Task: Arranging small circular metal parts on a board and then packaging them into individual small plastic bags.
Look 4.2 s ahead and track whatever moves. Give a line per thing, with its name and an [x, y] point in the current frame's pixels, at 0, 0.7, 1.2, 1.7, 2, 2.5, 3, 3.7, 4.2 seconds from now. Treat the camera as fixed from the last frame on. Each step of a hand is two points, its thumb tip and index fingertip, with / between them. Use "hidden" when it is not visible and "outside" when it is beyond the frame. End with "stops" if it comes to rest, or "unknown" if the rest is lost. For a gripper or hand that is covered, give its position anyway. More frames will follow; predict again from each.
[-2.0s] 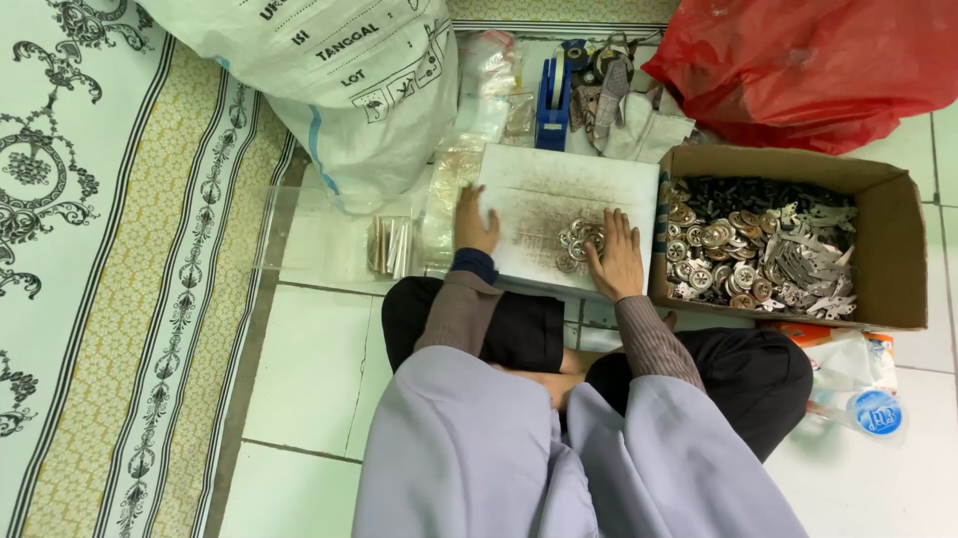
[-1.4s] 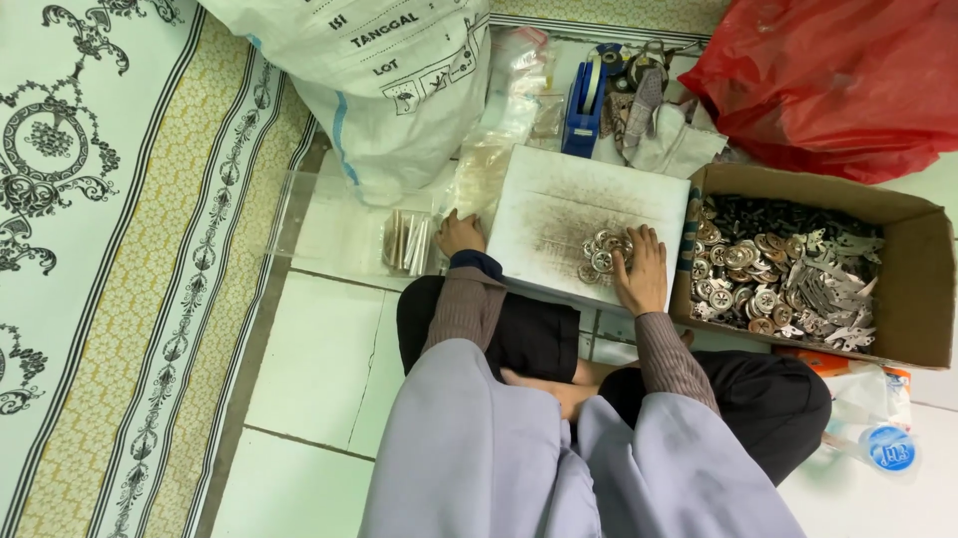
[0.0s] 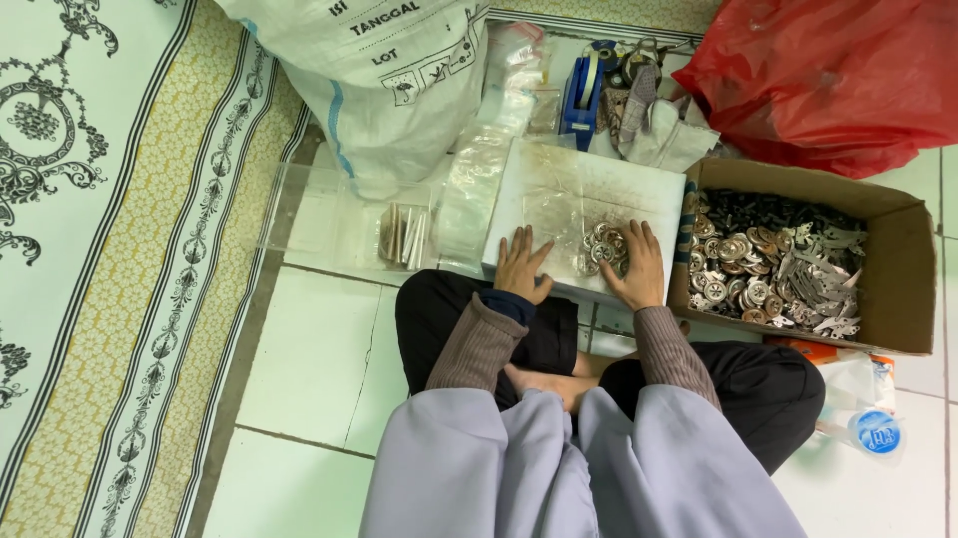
clear plastic bag: [557, 209] [571, 212] [572, 208] [569, 207] [568, 205] [561, 237] [564, 233] [571, 244] [553, 240]
round metal disc: hidden hidden [655, 259] [580, 272] [587, 255] hidden hidden hidden hidden
round metal disc: hidden hidden hidden hidden hidden hidden [591, 272] [590, 238] hidden
left hand: [547, 274]/[553, 241] [555, 263]/[560, 259] [559, 259]/[558, 256] [560, 259]/[559, 257] [570, 265]/[562, 258] [539, 236]/[542, 232] [540, 211]/[547, 197] [557, 221]/[564, 198] [536, 211]/[535, 199]
right hand: [598, 261]/[619, 227] [613, 250]/[616, 236] [669, 260]/[665, 255] [589, 278]/[585, 271] [597, 260]/[591, 254] [604, 261]/[610, 237] [586, 283]/[581, 276] [603, 247]/[622, 222] [596, 243]/[607, 220]

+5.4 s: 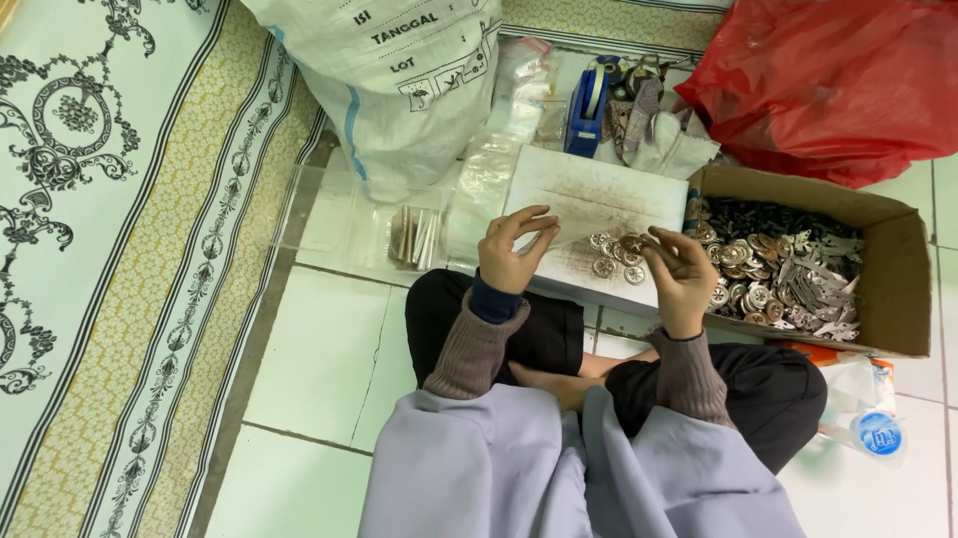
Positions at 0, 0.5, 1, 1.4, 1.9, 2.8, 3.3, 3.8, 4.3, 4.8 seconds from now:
clear plastic bag: [573, 250] [574, 254] [574, 250] [553, 229] [565, 244] [583, 253] [582, 253] [506, 223] [539, 219] [581, 250]
round metal disc: [633, 244] [589, 227] hidden hidden hidden hidden hidden hidden hidden hidden
round metal disc: hidden hidden hidden [600, 256] [625, 249] [606, 237] hidden hidden hidden hidden
round metal disc: hidden hidden hidden hidden hidden hidden hidden hidden [588, 266] [653, 231]
left hand: [557, 227]/[548, 212] [569, 233]/[561, 215] [562, 233]/[560, 217] [530, 218]/[528, 205] [551, 229]/[550, 214] [571, 240]/[570, 222] [571, 238]/[570, 220] [501, 201]/[495, 188] [525, 208]/[516, 195] [580, 242]/[567, 213]
right hand: [644, 253]/[659, 234] [606, 233]/[617, 203] [613, 228]/[619, 187] [570, 289]/[590, 251] [634, 256]/[634, 243] [624, 233]/[621, 223] [606, 231]/[598, 208] [569, 264]/[594, 233] [579, 285]/[573, 274] [671, 233]/[689, 212]

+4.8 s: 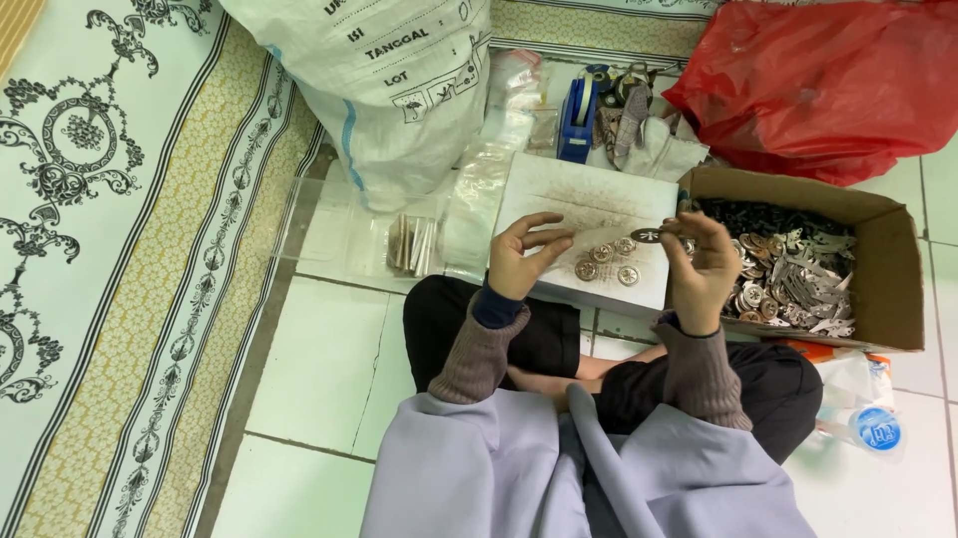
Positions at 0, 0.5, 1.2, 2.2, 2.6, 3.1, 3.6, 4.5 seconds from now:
clear plastic bag: [575, 254] [584, 264] [587, 263] [513, 234] [537, 243] [575, 252] [540, 234] [575, 247]
round metal disc: [645, 235] [599, 240] hidden hidden hidden hidden hidden hidden
round metal disc: hidden hidden hidden [589, 268] [597, 267] [607, 233] hidden hidden
left hand: [573, 246]/[560, 218] [584, 248]/[574, 220] [579, 249]/[576, 216] [504, 210]/[503, 196] [539, 226]/[525, 199] [579, 254]/[567, 216] [510, 226]/[506, 205] [559, 236]/[551, 206]
right hand: [664, 236]/[680, 215] [619, 242]/[628, 227] [639, 240]/[659, 227] [567, 301]/[577, 261] [595, 269]/[594, 262] [614, 233]/[614, 224] [607, 228]/[620, 204] [647, 241]/[646, 235]

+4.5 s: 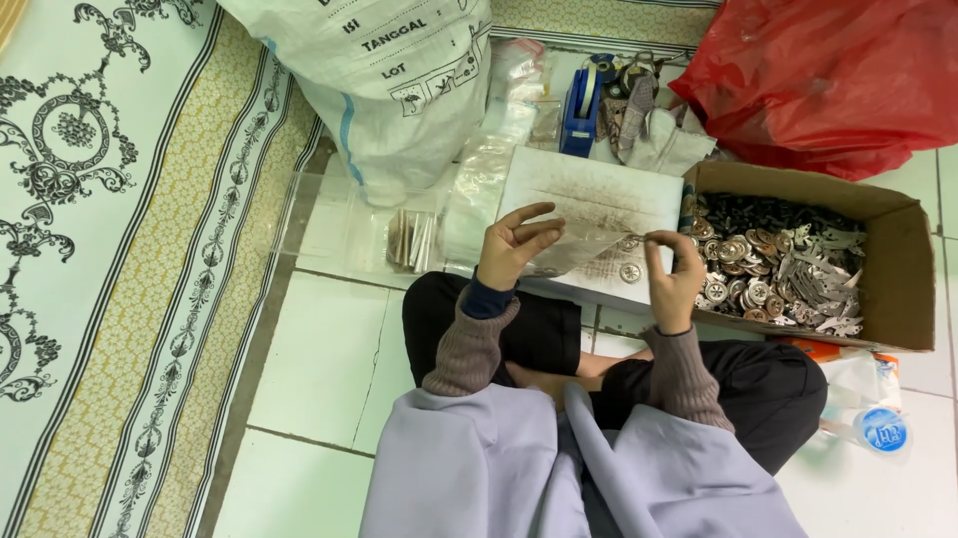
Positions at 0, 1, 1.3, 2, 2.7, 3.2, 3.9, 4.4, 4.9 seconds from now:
clear plastic bag: [575, 248] [537, 229] [543, 232] [573, 252] [540, 223] [547, 229] [588, 254] [581, 250] [569, 235]
round metal disc: hidden [591, 241] [579, 279] [596, 241] hidden hidden hidden hidden hidden
round metal disc: [630, 272] [630, 272] [630, 272] [623, 273] [618, 274] [617, 265] [609, 237] hidden hidden
round metal disc: [623, 243] [623, 243] [623, 243] [623, 243] [623, 243] [623, 243] [623, 243] [623, 243] [598, 276]
left hand: [559, 237]/[550, 206] [526, 217]/[514, 195] [536, 216]/[525, 193] [577, 242]/[568, 208] [523, 201]/[506, 184] [547, 219]/[527, 191] [589, 252]/[577, 214] [567, 233]/[555, 205] [557, 229]/[545, 201]
right hand: [649, 241]/[648, 235] [556, 286]/[583, 242] [581, 291]/[576, 282] [612, 240]/[609, 230] [592, 288]/[616, 263] [621, 273]/[610, 264] [617, 238]/[613, 232] [654, 201]/[643, 189] [594, 295]/[588, 273]

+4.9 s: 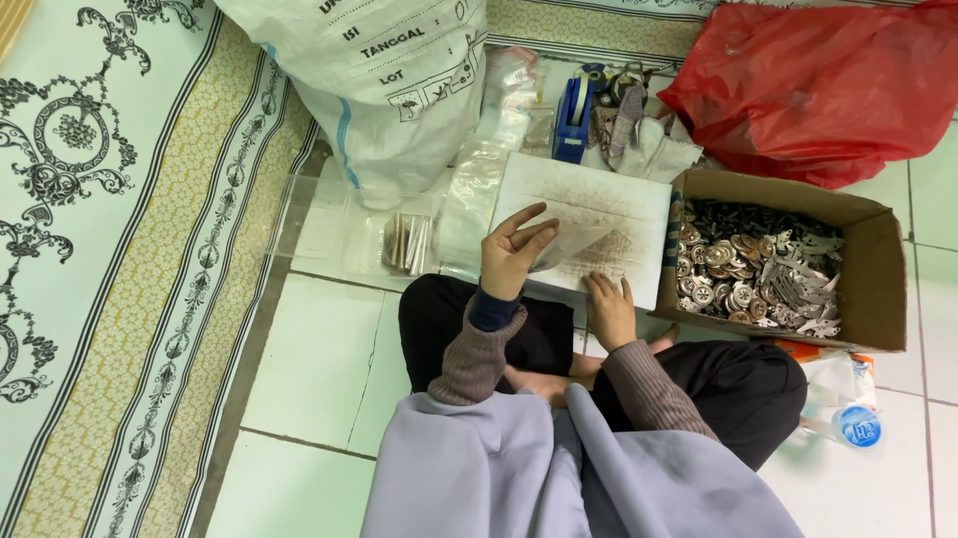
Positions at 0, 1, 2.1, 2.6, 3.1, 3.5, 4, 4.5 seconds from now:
clear plastic bag: [569, 239] [595, 258] [571, 241] [644, 202] [602, 170] [604, 189] [617, 223] [609, 222]
round metal disc: [594, 279] [617, 237] hidden hidden hidden hidden hidden hidden
left hand: [557, 233]/[545, 205] [589, 250]/[585, 215] [563, 222]/[550, 185] [593, 268]/[598, 260] [589, 250]/[588, 230] [608, 249]/[615, 232] [603, 236]/[606, 225] [609, 245]/[603, 229]
right hand: [591, 298]/[585, 276] [628, 238]/[624, 232] [590, 253]/[585, 254] [668, 216]/[649, 210] [630, 239]/[612, 227] [651, 229]/[636, 219] [664, 222]/[662, 204] [627, 256]/[628, 229]

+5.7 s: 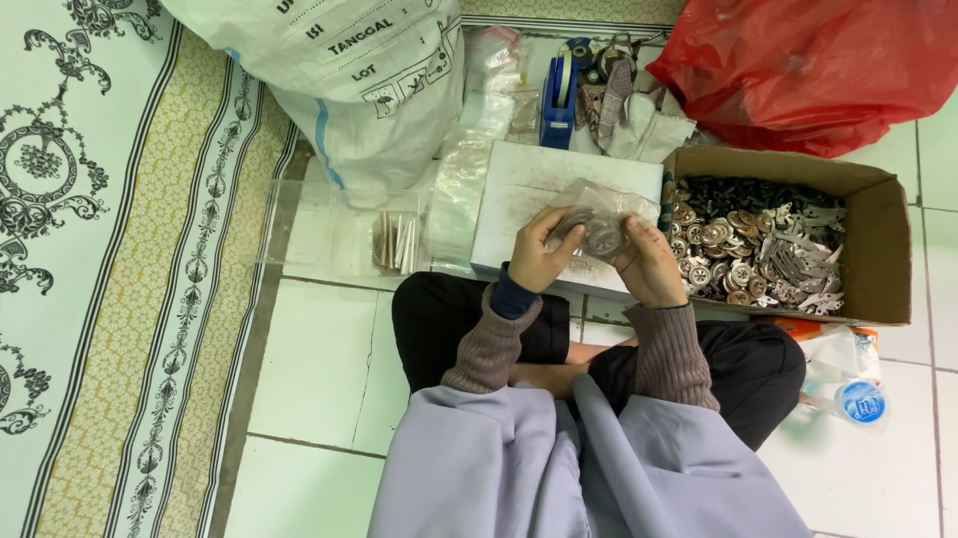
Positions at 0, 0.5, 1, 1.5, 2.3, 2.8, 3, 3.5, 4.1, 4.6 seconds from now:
clear plastic bag: [599, 221] [606, 220] [608, 185] [600, 200] [586, 216] stops
left hand: [583, 227]/[583, 211] [589, 230]/[587, 215] [590, 202]/[592, 194] [593, 191]/[592, 178] [550, 190]/[562, 195] [563, 194]/[570, 175] [561, 196]/[571, 188] [564, 208]/[570, 202] [566, 200]/[570, 196] [571, 204]/[575, 175]
right hand: [632, 220]/[617, 220] [630, 221]/[618, 213] [622, 202]/[614, 192] [625, 197]/[618, 184] [637, 199]/[625, 201] [629, 201]/[631, 190] [632, 201]/[631, 194] [625, 211]/[616, 207] [628, 206]/[620, 202] [621, 208]/[616, 191]

